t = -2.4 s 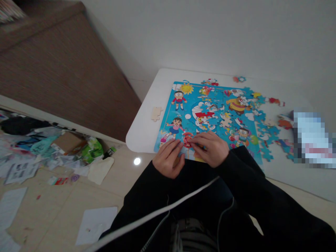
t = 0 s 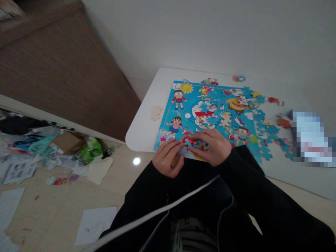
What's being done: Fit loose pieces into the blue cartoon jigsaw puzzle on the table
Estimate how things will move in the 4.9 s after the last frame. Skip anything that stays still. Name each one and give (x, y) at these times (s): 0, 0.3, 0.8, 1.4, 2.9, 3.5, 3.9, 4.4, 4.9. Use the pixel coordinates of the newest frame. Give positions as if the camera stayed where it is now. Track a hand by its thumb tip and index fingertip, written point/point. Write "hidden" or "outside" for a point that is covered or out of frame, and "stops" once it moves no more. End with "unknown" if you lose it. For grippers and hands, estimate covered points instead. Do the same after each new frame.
left hand: (181, 155)/(186, 145) (184, 156)/(188, 145) (185, 155)/(187, 152) (185, 154)/(186, 153) (184, 144)/(185, 140) (191, 147)/(185, 140) (195, 150)/(186, 142) (192, 146)/(187, 142) (192, 146)/(187, 143)
right hand: (190, 146)/(191, 138) (193, 137)/(188, 132) stops

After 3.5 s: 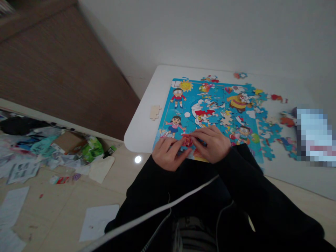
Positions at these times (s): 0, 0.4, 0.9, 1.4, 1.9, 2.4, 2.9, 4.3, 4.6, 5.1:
left hand: (190, 147)/(184, 141) (195, 151)/(186, 143) (192, 146)/(187, 143) (192, 147)/(187, 143) (190, 146)/(187, 143) (183, 147)/(183, 142) (181, 146)/(183, 143) (182, 147)/(186, 139) stops
right hand: (193, 137)/(189, 136) (193, 137)/(189, 136) (192, 137)/(189, 137) (191, 138)/(188, 136) (191, 139)/(187, 136) (190, 138)/(188, 135) (189, 140)/(188, 136) (191, 140)/(187, 135) (191, 140)/(189, 135) (190, 146)/(188, 140)

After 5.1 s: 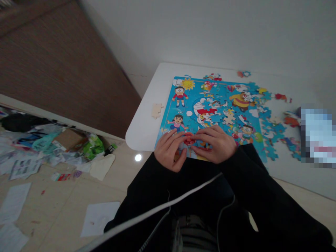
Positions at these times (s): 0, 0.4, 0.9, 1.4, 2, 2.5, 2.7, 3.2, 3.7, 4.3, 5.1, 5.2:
left hand: (184, 148)/(187, 137) (184, 147)/(187, 140) (183, 148)/(184, 141) (183, 148)/(182, 138) (182, 149)/(186, 141) (182, 148)/(186, 140) (183, 148)/(187, 138) (186, 150)/(186, 138) (186, 151)/(187, 139) (192, 158)/(189, 139) (191, 152)/(191, 138) (191, 153)/(191, 138)
right hand: (192, 145)/(190, 138) (194, 142)/(191, 137) (191, 143)/(189, 134) (194, 139)/(191, 135) (195, 142)/(193, 140) (194, 141)/(192, 140) (194, 141)/(191, 139) (194, 140)/(190, 137) (194, 142)/(189, 140) (215, 139)/(210, 133) (217, 139)/(214, 131) (218, 139)/(216, 130)

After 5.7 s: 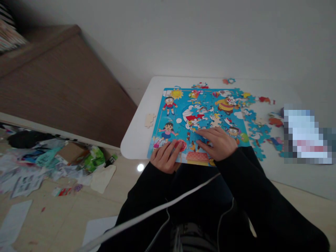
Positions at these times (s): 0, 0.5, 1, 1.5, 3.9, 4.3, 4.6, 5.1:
pink and blue puzzle piece: hidden hidden hidden hidden hidden (273, 124) (188, 128) (169, 135)
blue puzzle piece: (198, 137) (196, 137) (203, 135) (254, 141) hidden hidden hidden hidden
left hand: (182, 156)/(181, 144) (177, 159)/(175, 146) (172, 160)/(176, 148) (191, 168)/(196, 156) (178, 165)/(183, 156) (166, 156)/(163, 143) (166, 154)/(164, 144) (170, 152)/(164, 138)
right hand: (198, 140)/(195, 132) (199, 141)/(196, 134) (207, 136)/(202, 134) (256, 142)/(257, 139) unknown

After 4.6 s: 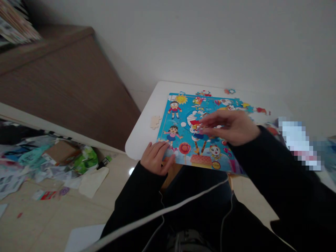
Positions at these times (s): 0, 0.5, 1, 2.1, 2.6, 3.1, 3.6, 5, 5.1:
pink and blue puzzle piece: (196, 130) (174, 137) (174, 138) hidden hidden hidden hidden hidden hidden
left hand: (171, 156)/(169, 145) (175, 153)/(170, 140) (177, 151)/(172, 138) (179, 153)/(177, 137) (177, 151)/(176, 137) (178, 152)/(177, 137) (177, 155)/(176, 137) stops
right hand: (201, 131)/(200, 122) (177, 139)/(174, 134) (177, 142)/(174, 138) (184, 146)/(183, 143) (185, 151)/(184, 144) (187, 149)/(186, 145) (191, 149)/(188, 147) (187, 146)/(181, 141) (185, 145)/(180, 142)

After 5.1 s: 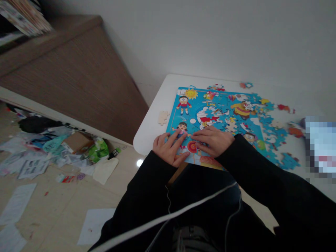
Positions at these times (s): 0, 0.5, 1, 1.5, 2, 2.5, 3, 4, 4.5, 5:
pink and blue puzzle piece: hidden (200, 143) (197, 143) (173, 142) (179, 136) (179, 136) (178, 134) stops
left hand: (187, 152)/(185, 135) (187, 153)/(186, 135) (172, 151)/(172, 136) (167, 150)/(168, 143) (173, 154)/(174, 141) stops
right hand: (194, 143)/(189, 139) (207, 154)/(202, 136) (202, 156)/(198, 144) (178, 153)/(176, 143) (196, 155)/(191, 151) (188, 144)/(184, 140) (182, 137)/(180, 131) (182, 142)/(177, 137) (180, 137)/(177, 135) (180, 137)/(179, 135)

